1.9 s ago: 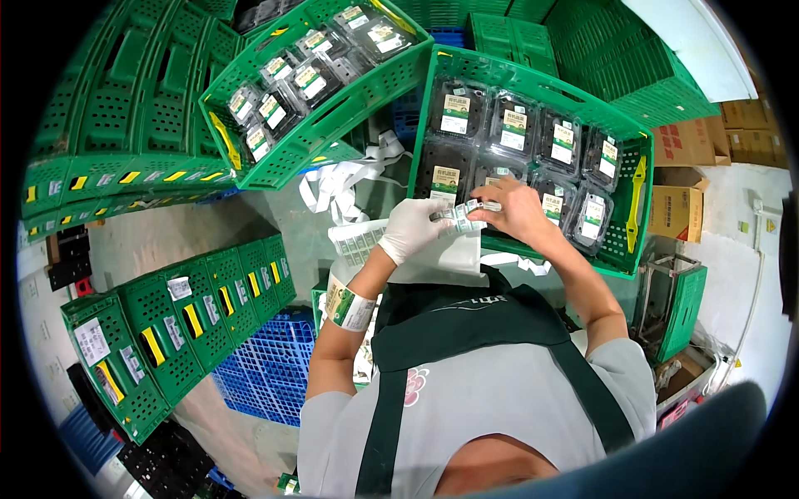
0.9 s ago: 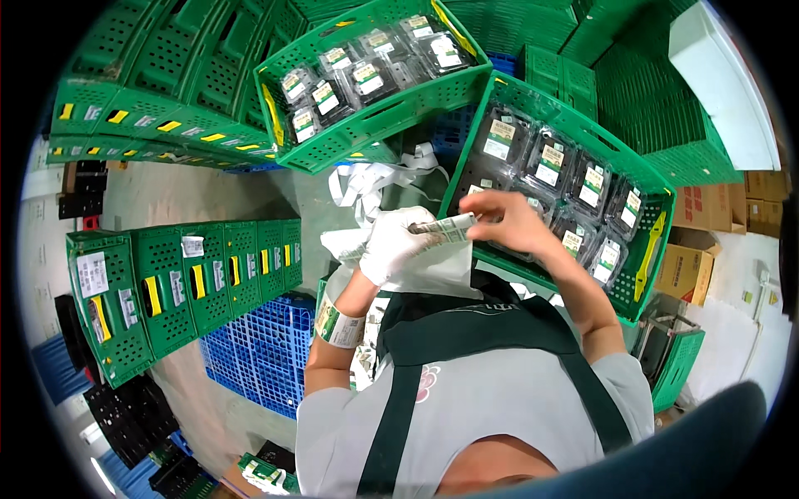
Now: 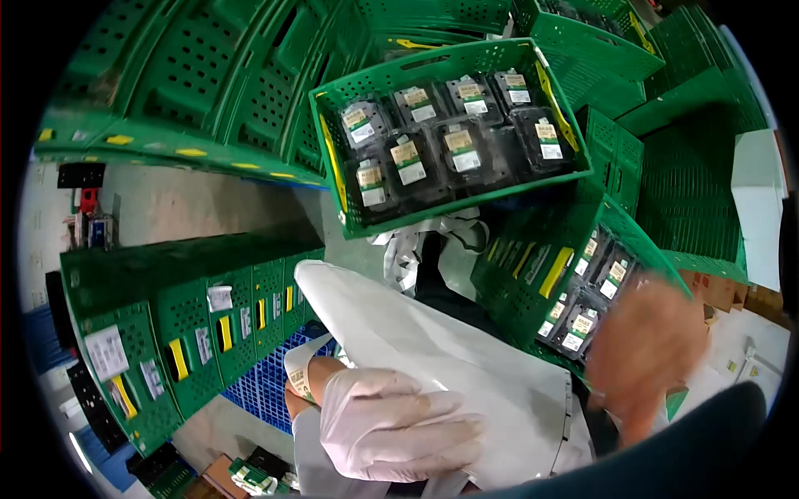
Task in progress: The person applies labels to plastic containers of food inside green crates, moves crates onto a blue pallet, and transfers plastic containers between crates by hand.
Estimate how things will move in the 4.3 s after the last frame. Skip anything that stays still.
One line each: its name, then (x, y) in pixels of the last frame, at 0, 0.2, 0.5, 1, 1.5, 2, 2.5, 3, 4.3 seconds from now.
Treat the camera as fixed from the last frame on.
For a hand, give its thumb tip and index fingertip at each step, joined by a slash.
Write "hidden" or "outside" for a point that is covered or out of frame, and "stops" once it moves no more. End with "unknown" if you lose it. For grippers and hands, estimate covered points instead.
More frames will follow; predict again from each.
large white sticker sheet: (456, 380) (464, 351) stops
clear plastic food container: (544, 140) (544, 140) (546, 147) (549, 152) (600, 152) (673, 330) (653, 311) stops
clear plastic food container: (464, 152) (464, 152) (464, 152) (478, 155) (483, 99) (673, 310) (644, 289) (637, 287) (637, 287)
clear plastic food container: (409, 163) (409, 163) (409, 163) (425, 183) (504, 223) (619, 296) (605, 268) hidden hidden
clear plastic food container: (361, 124) (361, 124) (361, 124) (361, 124) (361, 124) (361, 124) (361, 124) (361, 124) (374, 141)
clear plastic food container: (471, 96) (471, 96) (471, 96) (471, 96) (471, 96) (471, 96) (471, 96) (471, 96) (482, 113)
left hand: (437, 447)/(466, 431) (323, 242)/(336, 179) (419, 119)/(413, 102) (467, 140)/(450, 134) (473, 114)/(450, 103) (655, 284)/(653, 269) (638, 267)/(639, 247) (455, 155)/(446, 146) (421, 100)/(400, 101)
right hand: (598, 337)/(573, 322) (526, 107)/(535, 101) (517, 115)/(532, 116) (516, 116)/(536, 124) (617, 108)/(624, 126) (690, 284)/(688, 301) (663, 271)/(666, 276) (646, 239)/(652, 231) (478, 90)/(495, 78)

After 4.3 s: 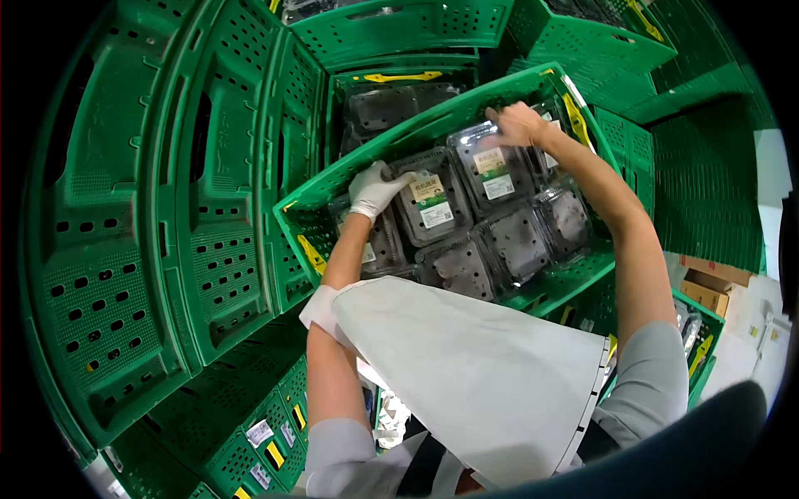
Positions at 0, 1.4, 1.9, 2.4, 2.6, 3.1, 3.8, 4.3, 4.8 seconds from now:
clear plastic food container: (368, 240) (362, 243) (451, 336) (620, 443) (596, 396) (603, 396) stops
clear plastic food container: (431, 197) (397, 190) (598, 294) (659, 426) (635, 391) (627, 391) stops
clear plastic food container: (492, 168) (478, 162) (703, 250) (667, 417) (649, 395) (655, 402) (652, 405) (656, 396) (642, 388)
clear plastic food container: (546, 140) (552, 139) (725, 265) (674, 417) (659, 391) (670, 383) stops
clear plastic food container: (396, 301) (396, 301) (396, 301) (396, 301) (396, 301) (396, 301) (382, 284) (469, 334) (696, 377)
left hand: (415, 176)/(387, 179) (377, 205)/(347, 226) (554, 320)/(528, 356) (664, 422)/(656, 418) (648, 375)/(637, 367) (560, 326)/(555, 317) (378, 274)/(370, 264) (465, 334)/(447, 337) (710, 363)/(713, 354)
right hand: (485, 144)/(500, 117) (502, 161)/(518, 144) (710, 272)/(728, 263) (676, 406)/(686, 400) (661, 374)/(667, 368) (633, 379)/(646, 364) (631, 372)/(645, 361) (630, 371)/(647, 355) (653, 378)/(658, 371)

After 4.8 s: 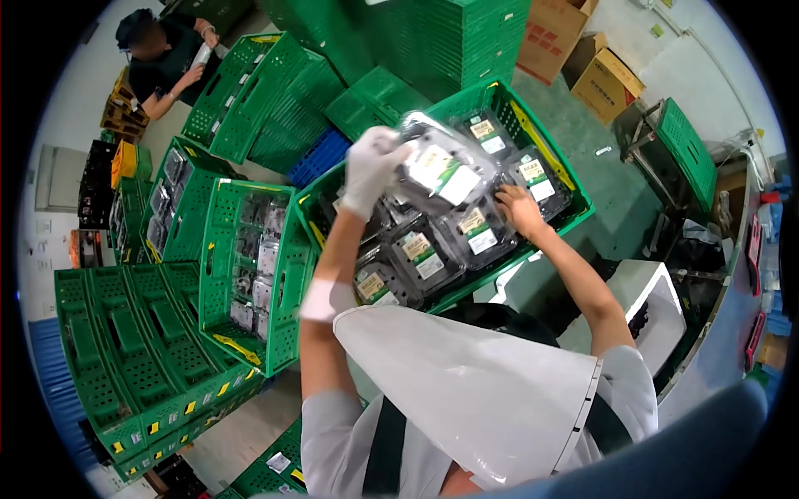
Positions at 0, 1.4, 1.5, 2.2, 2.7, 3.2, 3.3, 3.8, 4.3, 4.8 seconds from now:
clear plastic food container: (476, 231) (476, 227) (476, 227) (476, 227) (476, 227) (498, 223) (494, 230) (486, 237) (513, 231) (492, 223)
clear plastic food container: (442, 167) (351, 211) (351, 211) (351, 211) hidden hidden hidden hidden hidden hidden
clear plastic food container: (262, 292) (262, 292) (270, 262) (230, 278) (379, 207) (420, 180) stops
clear plastic food container: hidden hidden hidden (227, 323) (341, 262) (362, 226) stops
clear plastic food container: hidden hidden hidden hidden hidden hidden hidden (288, 263) (273, 225) (390, 155)
left hand: (405, 148)/(395, 142) (271, 267)/(262, 266) (274, 265)/(265, 266) (230, 291)/(223, 304) (372, 200)/(349, 204) (397, 171)/(384, 159) (380, 172)/(368, 157) (269, 246)/(267, 253) (254, 230)/(259, 235) (354, 152)/(354, 145)
right hand: (498, 206)/(497, 196) (490, 153)/(481, 142) (483, 159)/(488, 152) (483, 183)/(484, 171) (464, 212)/(465, 183) (504, 211)/(508, 200) (509, 213)/(516, 202) (487, 220)/(496, 206) (517, 206)/(522, 198) (501, 199)/(502, 189)

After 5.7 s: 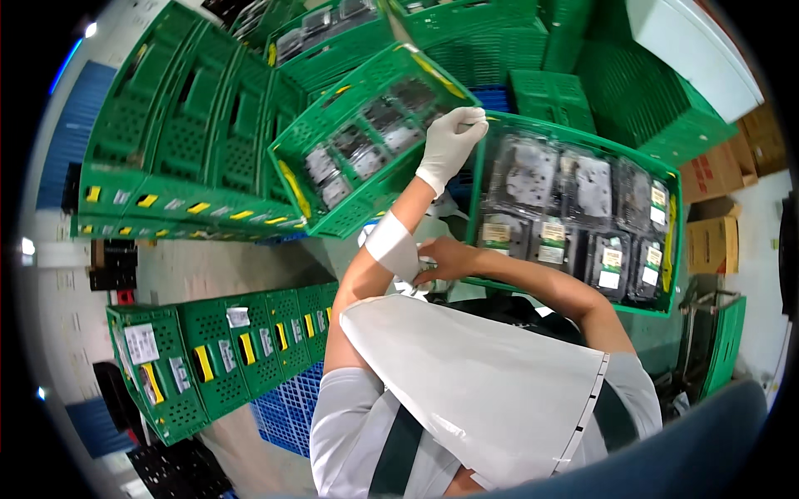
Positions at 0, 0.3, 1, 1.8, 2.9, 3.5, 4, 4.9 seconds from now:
long strip of green product labels: (393, 247) (355, 205) (364, 216) (449, 252) (520, 232) (549, 241) (565, 246) (468, 227)
left hand: (475, 126)/(474, 118) (361, 205)/(386, 192) (322, 219)/(306, 188) (445, 259)/(443, 247) (523, 231)/(523, 218) (563, 229)/(551, 228) (575, 250)/(562, 240) (454, 206)/(453, 206)
right hand: (419, 280)/(414, 259) (347, 200)/(359, 197) (345, 218)/(352, 210) (530, 168)/(544, 164) (588, 196)/(602, 185) (614, 205)/(613, 203) (593, 230)/(592, 234) (490, 211)/(495, 198)

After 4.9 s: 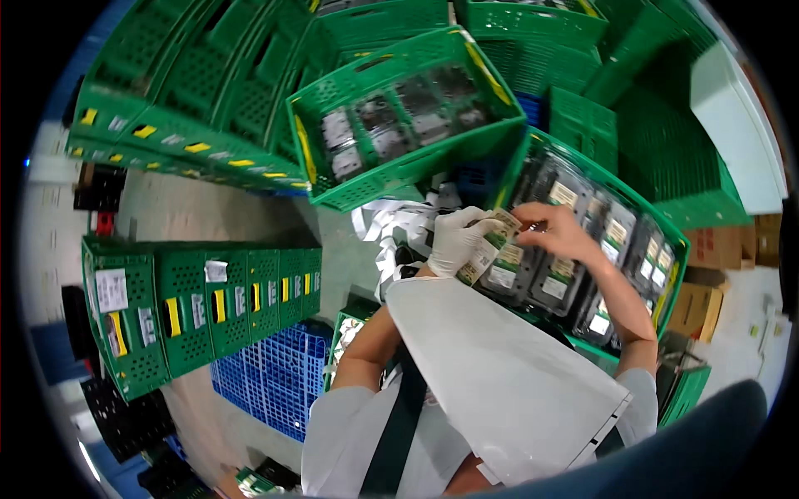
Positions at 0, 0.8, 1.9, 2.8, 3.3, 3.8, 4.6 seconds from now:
long strip of green product labels: (491, 241) (303, 192) (346, 146) (385, 126) (395, 117) (402, 119) (413, 109)
left hand: (489, 220)/(487, 219) (300, 195)/(302, 187) (345, 145)/(345, 142) (378, 127)/(385, 131) (396, 107)/(395, 107) (405, 102)/(405, 101) (416, 102)/(414, 105)
right hand: (522, 235)/(528, 222) (347, 138)/(349, 127) (383, 122)/(384, 105) (420, 101)/(431, 91) (396, 106)/(404, 106) (412, 111)/(417, 116) (420, 96)/(425, 102)

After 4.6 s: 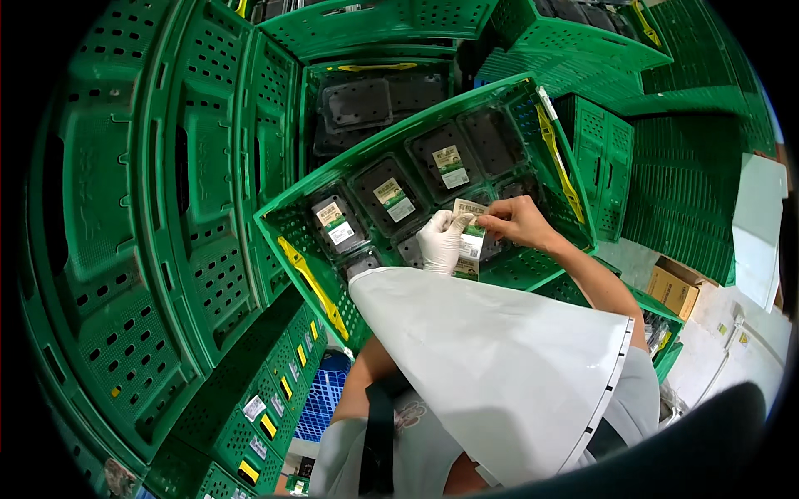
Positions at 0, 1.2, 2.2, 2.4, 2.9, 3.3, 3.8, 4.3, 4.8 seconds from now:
long strip of green product labels: (468, 235) hidden (320, 384) (354, 342) (395, 333) (387, 341) (421, 326) (424, 300) (446, 308)
left hand: (470, 218)/(464, 215) (402, 348)/(405, 339) (326, 400)/(320, 387) (351, 359)/(337, 338) (396, 339)/(389, 332) (386, 343)/(381, 330) (423, 315)/(410, 320) (421, 307)/(416, 302) (444, 296)/(437, 279)
right hand: (482, 221)/(485, 223) (438, 326)/(444, 318) (376, 271)/(379, 255) (349, 327)/(357, 315) (398, 309)/(404, 298) (438, 247)/(440, 229) (434, 309)/(439, 305) (479, 218)/(487, 202) (456, 307)/(466, 302)

